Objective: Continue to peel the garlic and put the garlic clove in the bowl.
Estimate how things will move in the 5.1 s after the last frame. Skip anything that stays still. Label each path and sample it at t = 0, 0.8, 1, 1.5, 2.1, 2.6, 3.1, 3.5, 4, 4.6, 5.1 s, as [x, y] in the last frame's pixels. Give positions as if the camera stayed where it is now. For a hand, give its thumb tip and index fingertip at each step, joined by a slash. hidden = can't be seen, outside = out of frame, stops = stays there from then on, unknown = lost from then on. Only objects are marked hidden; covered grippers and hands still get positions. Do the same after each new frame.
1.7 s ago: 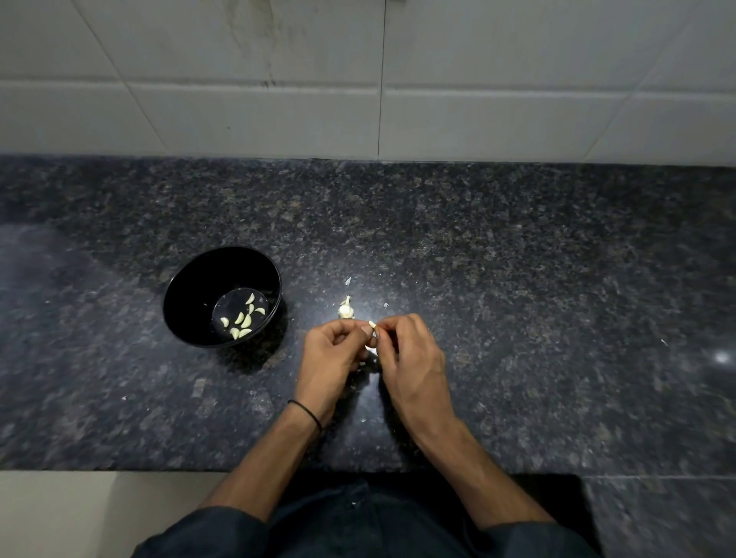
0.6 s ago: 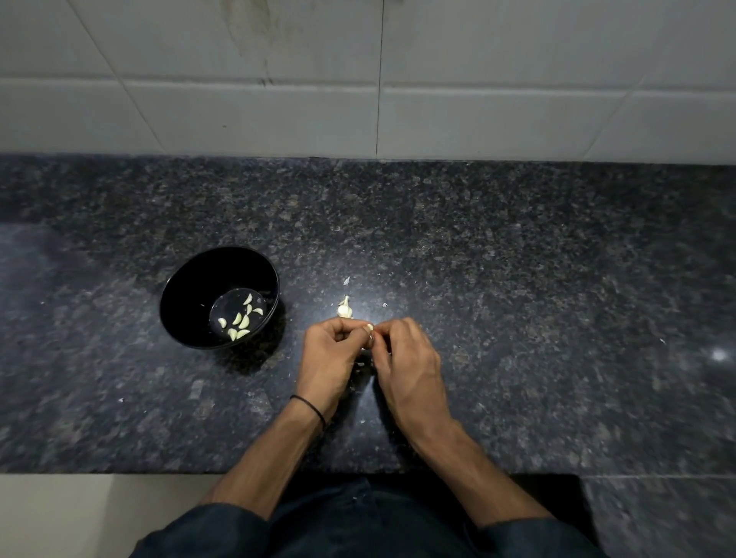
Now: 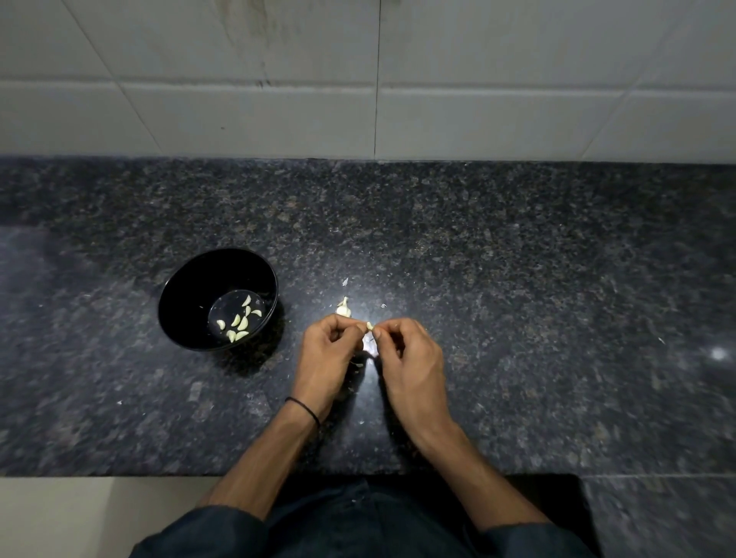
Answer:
garlic clove: [369, 327] [377, 332] [377, 335] [378, 338] [383, 332] [380, 333] [390, 332] [391, 336] [387, 341] [343, 347] [322, 349]
bits of papery garlic skin: hidden hidden hidden hidden hidden hidden [393, 383] [393, 383] [393, 383] [393, 383] [357, 363]
left hand: [362, 327]/[365, 333] [370, 336]/[373, 330] [372, 338]/[377, 334] [371, 339]/[376, 337] [378, 335]/[383, 337] [375, 332]/[378, 341] [373, 337]/[371, 349] [369, 343]/[377, 338] [375, 344]/[365, 348] [341, 346]/[344, 348] [312, 356]/[313, 354]
right hand: [380, 329]/[377, 331] [386, 330]/[374, 343] [388, 333]/[380, 346] [387, 335]/[383, 353] [391, 327]/[389, 345] [389, 327]/[388, 349] [400, 323]/[384, 345] [398, 328]/[393, 343] [395, 338]/[388, 346] [390, 325]/[384, 338] [383, 383]/[362, 357]

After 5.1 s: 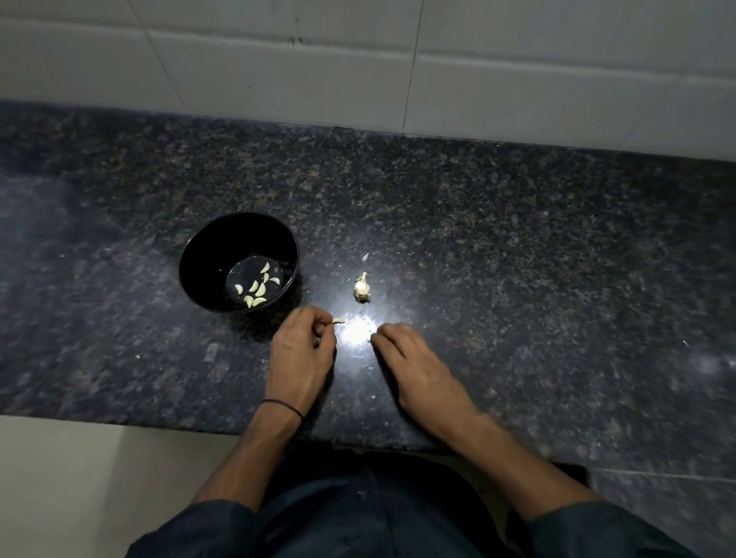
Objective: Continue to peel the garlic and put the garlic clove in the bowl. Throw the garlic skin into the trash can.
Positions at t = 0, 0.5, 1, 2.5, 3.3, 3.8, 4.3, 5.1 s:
bits of papery garlic skin: [374, 338] [376, 343] [419, 383] outside outside outside outside hidden
left hand: [328, 328]/[330, 326] [326, 352]/[334, 346] [351, 368]/[359, 366] [457, 534]/[466, 539] outside outside outside outside
right hand: [397, 361]/[378, 333] [376, 354]/[356, 339] [437, 393]/[418, 380] outside outside outside outside outside

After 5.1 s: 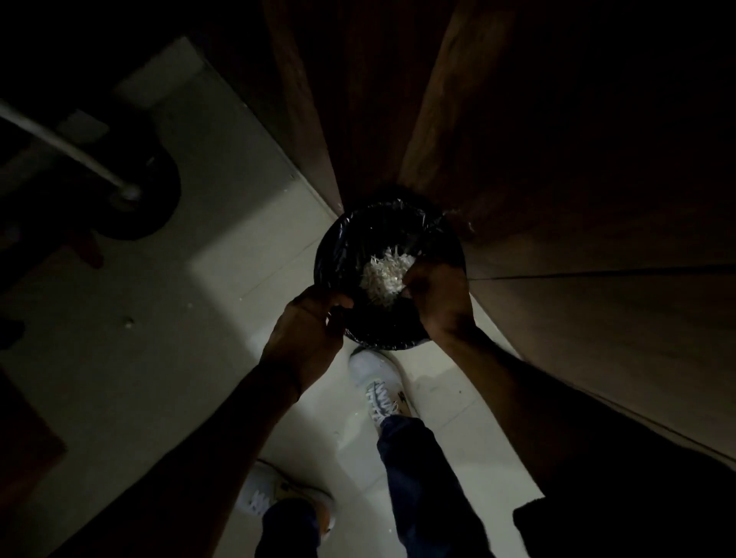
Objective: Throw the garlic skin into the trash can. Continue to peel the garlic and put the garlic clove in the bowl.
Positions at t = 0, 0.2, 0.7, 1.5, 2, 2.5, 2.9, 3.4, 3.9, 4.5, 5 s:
left hand: [336, 313]/[349, 302] [323, 334]/[338, 318] outside unknown
right hand: [414, 288]/[407, 287] [424, 309]/[394, 288] outside unknown

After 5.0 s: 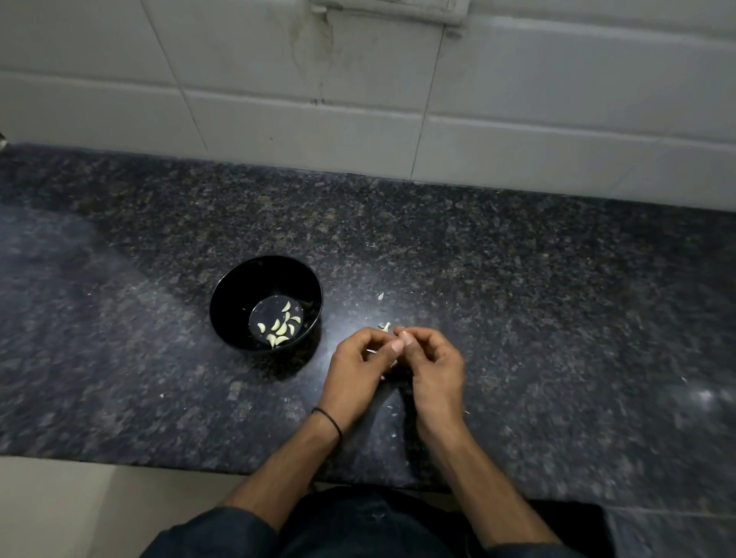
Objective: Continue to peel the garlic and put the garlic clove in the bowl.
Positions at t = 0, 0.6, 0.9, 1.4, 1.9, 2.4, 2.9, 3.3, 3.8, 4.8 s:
small garlic clove: [398, 337] [398, 361] [398, 357] [394, 361] [396, 361] [396, 368] [394, 364] [396, 360] [399, 356] [402, 353]
left hand: [397, 343]/[396, 347] [392, 360]/[395, 362] [390, 357]/[392, 371] [383, 356]/[379, 371] [387, 361]/[394, 371] [387, 358]/[380, 367] [390, 367]/[392, 373] [384, 362]/[384, 369] [391, 360]/[395, 359] [398, 361]/[400, 355]
right hand: [403, 335]/[399, 334] [407, 355]/[403, 360] [405, 352]/[404, 363] [401, 353]/[400, 365] [405, 353]/[399, 367] [398, 357]/[398, 379] [404, 358]/[399, 361] [405, 357]/[397, 366] [409, 352]/[402, 366] [404, 359]/[397, 366]

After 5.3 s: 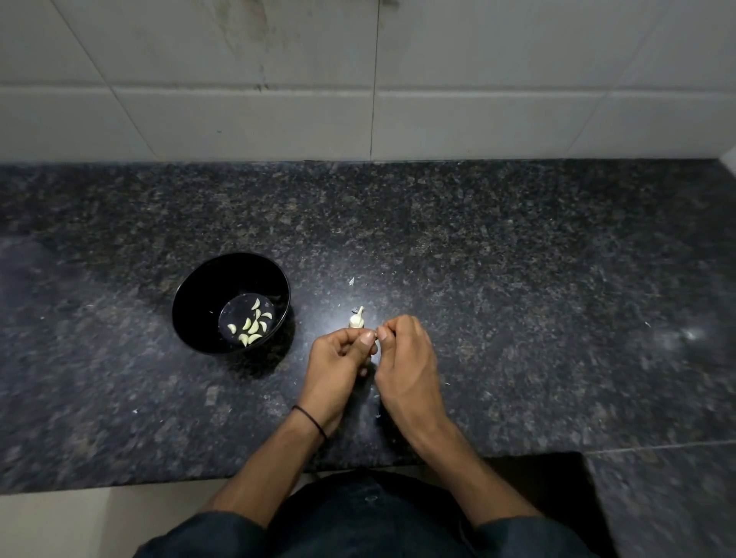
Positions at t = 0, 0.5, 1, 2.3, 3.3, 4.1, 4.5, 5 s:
small garlic clove: [376, 336] [379, 335] [377, 333] [382, 343] [394, 341] [387, 344] [391, 341] [395, 337]
left hand: [371, 334]/[378, 343] [374, 340]/[372, 332] [372, 337]/[378, 338] [372, 344]/[377, 348] [375, 343]/[373, 351] [381, 346]/[385, 351] [380, 347]/[383, 354] [380, 355]/[382, 354]
right hand: [385, 326]/[385, 338] [386, 329]/[375, 344] [386, 329]/[379, 341] [387, 332]/[383, 341] [402, 330]/[399, 342] [394, 335]/[392, 346] [394, 334]/[389, 346] [402, 334]/[396, 337]

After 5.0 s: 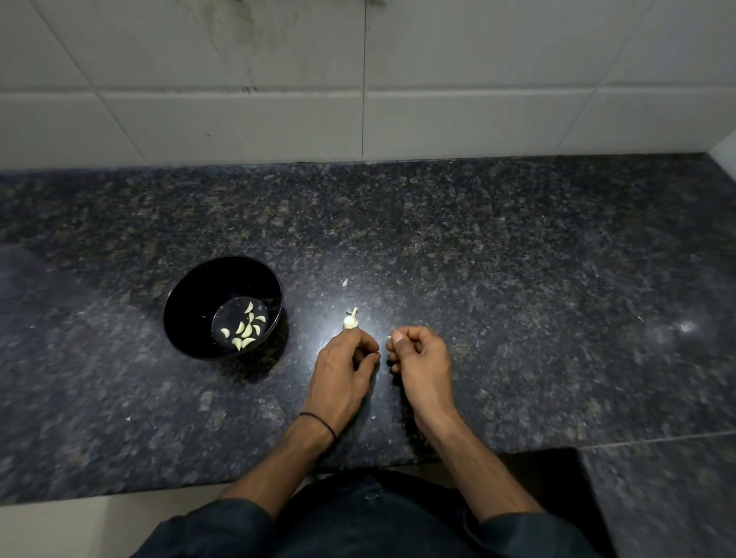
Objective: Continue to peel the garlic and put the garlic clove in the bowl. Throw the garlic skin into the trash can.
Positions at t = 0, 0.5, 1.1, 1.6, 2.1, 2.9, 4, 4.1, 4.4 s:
small garlic clove: [390, 337] [388, 339] [329, 353] [320, 353] [320, 353] [320, 353] hidden hidden hidden
bits of papery garlic skin: hidden [380, 360] [380, 360] [379, 373] [391, 378] outside outside outside outside
left hand: [375, 356]/[376, 355] [372, 346]/[378, 342] [325, 348]/[326, 354] [310, 365]/[313, 359] [336, 409]/[343, 403] [500, 545]/[511, 553] outside outside outside
right hand: [397, 334]/[390, 337] [395, 337]/[386, 344] [398, 335]/[382, 332] [397, 387]/[377, 371] [405, 383]/[394, 380] outside outside outside outside

